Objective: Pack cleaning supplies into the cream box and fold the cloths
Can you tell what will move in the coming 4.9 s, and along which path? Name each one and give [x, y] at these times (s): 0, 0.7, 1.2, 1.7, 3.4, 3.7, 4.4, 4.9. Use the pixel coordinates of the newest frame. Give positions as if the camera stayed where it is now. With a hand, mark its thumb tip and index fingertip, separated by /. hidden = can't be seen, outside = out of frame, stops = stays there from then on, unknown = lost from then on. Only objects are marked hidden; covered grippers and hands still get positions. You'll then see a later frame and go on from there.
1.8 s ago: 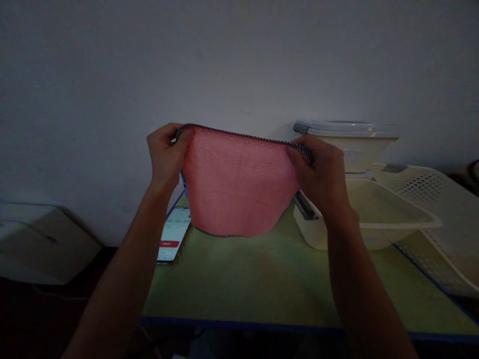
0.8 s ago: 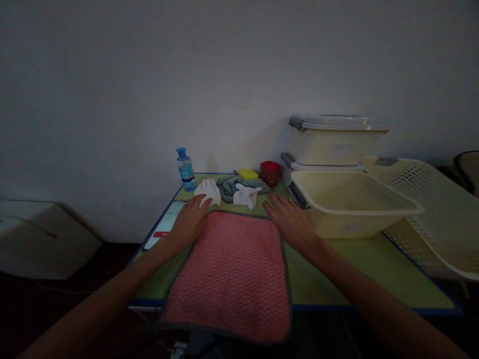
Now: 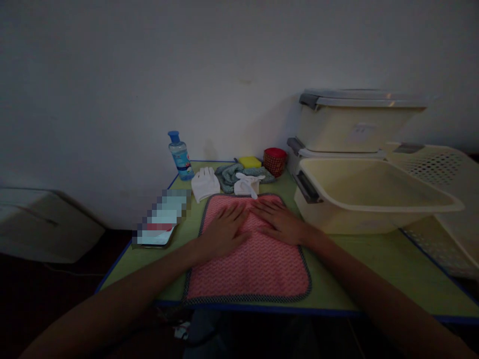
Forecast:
pink cloth with dark trim: [248, 246] [248, 243] [248, 243] [248, 244] [254, 276] [255, 262] [252, 249] [252, 248]
left hand: [250, 231]/[250, 209] [243, 238]/[248, 214] [243, 237]/[248, 215] [241, 236]/[245, 215] [189, 305]/[194, 321] unknown
right hand: [258, 229]/[250, 209] [259, 249]/[248, 226] [259, 247]/[247, 227] [262, 245]/[249, 225] [330, 322]/[310, 316] [312, 256]/[307, 261] [288, 224]/[284, 230] [286, 226]/[280, 225]

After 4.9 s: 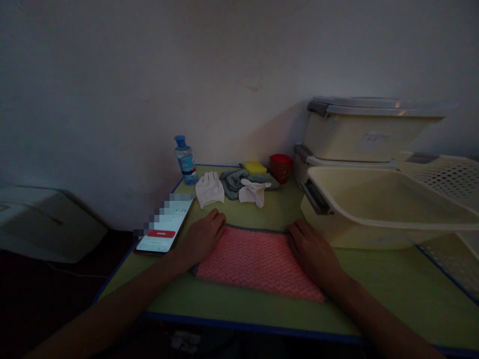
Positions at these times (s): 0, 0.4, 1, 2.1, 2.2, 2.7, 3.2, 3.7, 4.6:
pink cloth with dark trim: [256, 259] [256, 263] [255, 260] [250, 253] stops
left hand: [224, 225]/[223, 226] [226, 228]/[220, 228] [223, 228]/[223, 225] [215, 221]/[218, 220] [219, 221]/[229, 213] [275, 226]/[276, 233] [281, 228]/[282, 232] [284, 232]/[282, 236] [214, 224]/[218, 223]
right hand: [292, 237]/[286, 235] [288, 236]/[286, 238] [289, 232]/[286, 233] [288, 227]/[284, 228] [287, 228]/[282, 228] [287, 230]/[284, 231] [287, 230]/[287, 237] [287, 234]/[286, 238] [295, 225]/[294, 235]

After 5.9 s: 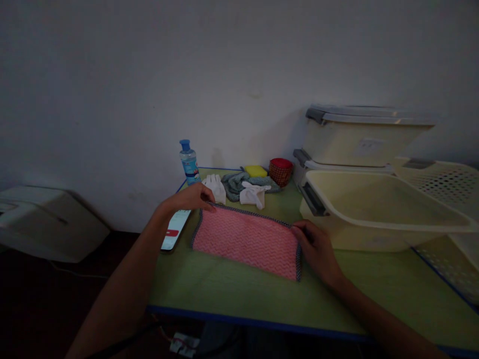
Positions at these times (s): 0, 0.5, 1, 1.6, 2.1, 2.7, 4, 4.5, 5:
pink cloth with dark trim: [249, 240] [246, 237] [250, 238] [250, 235] [250, 233] [250, 234] [256, 227] [256, 235] [250, 212]
left hand: [215, 211]/[212, 208] [218, 209]/[210, 202] [209, 205]/[213, 206] [211, 201]/[207, 197] [211, 198]/[210, 198] [212, 203]/[213, 202] [207, 199]/[207, 196] [197, 206]/[197, 202] [194, 203]/[193, 200]
right hand: [293, 226]/[291, 231] [293, 226]/[291, 232] [295, 225]/[292, 230] [295, 225]/[292, 229] [295, 224]/[293, 230] [294, 225]/[292, 230] [311, 232]/[314, 240] [320, 227]/[325, 243] [310, 229]/[304, 227]

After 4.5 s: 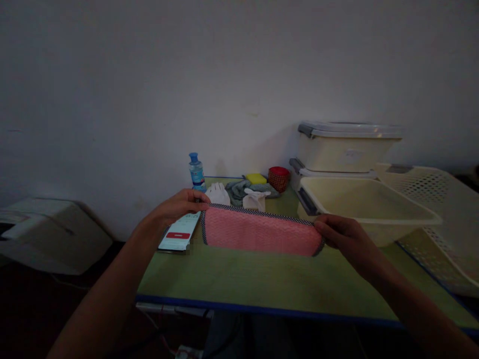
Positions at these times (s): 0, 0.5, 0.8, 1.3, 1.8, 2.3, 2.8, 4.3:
pink cloth with dark trim: [260, 232] [255, 213] [253, 239] [255, 243] [254, 243] [256, 241] stops
left hand: [210, 210]/[209, 206] [207, 207]/[205, 205] [205, 245]/[212, 250] [192, 263]/[216, 266] [256, 255]/[261, 247] [250, 248]/[253, 226] [247, 253]/[249, 244] [244, 258]/[246, 263]
right hand: [311, 223]/[317, 237] [304, 225]/[299, 225] [303, 257]/[292, 259] [316, 263]/[297, 262] [269, 246]/[257, 236] [263, 249]/[259, 227] [264, 258]/[262, 253] [271, 263]/[259, 263]

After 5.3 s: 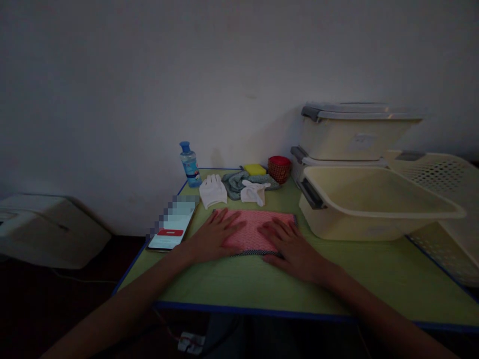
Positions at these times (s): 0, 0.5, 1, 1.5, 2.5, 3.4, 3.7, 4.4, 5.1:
pink cloth with dark trim: [252, 232] [253, 231] [253, 230] [253, 234] [253, 251] [259, 255] [261, 255] [272, 272] [257, 261]
left hand: [241, 249]/[246, 223] [255, 239]/[259, 224] [251, 240]/[252, 214] [247, 241]/[245, 215] [262, 281]/[271, 258] [286, 312]/[288, 312] [284, 299]/[283, 303] [250, 267]/[246, 266] [236, 240]/[237, 236]
right hand: [263, 257]/[258, 230] [259, 232]/[248, 221] [257, 234]/[257, 213] [260, 237]/[263, 215] [311, 269]/[300, 268] [318, 324]/[311, 297] [329, 299]/[316, 297] [303, 251]/[299, 254] [268, 231]/[267, 228]

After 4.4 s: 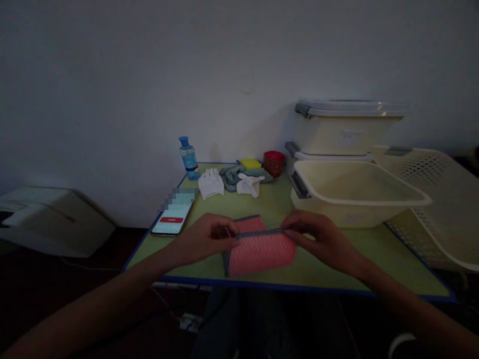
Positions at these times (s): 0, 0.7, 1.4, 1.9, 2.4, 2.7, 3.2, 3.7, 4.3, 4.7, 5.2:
pink cloth with dark trim: [258, 248] [250, 244] [247, 243] [247, 243] [247, 242] [248, 242] [249, 242] [244, 229] [260, 220] [260, 220] [255, 211]
left hand: [240, 244]/[237, 244] [231, 226]/[232, 223] [227, 224]/[232, 222] [251, 231]/[252, 235] [260, 266]/[277, 254] [260, 275]/[279, 258] [252, 267]/[267, 235] [248, 230]/[259, 215] [238, 237]/[249, 233] [240, 229]/[246, 232] [250, 229]/[253, 229]
right hand: [285, 231]/[282, 234] [260, 219]/[259, 216] [259, 218]/[256, 217] [257, 217]/[254, 218] [256, 217]/[255, 219] [256, 216]/[255, 219] [260, 213]/[256, 216] [256, 226]/[252, 229] [273, 216]/[264, 217] [265, 218]/[259, 220] [259, 225]/[255, 227]

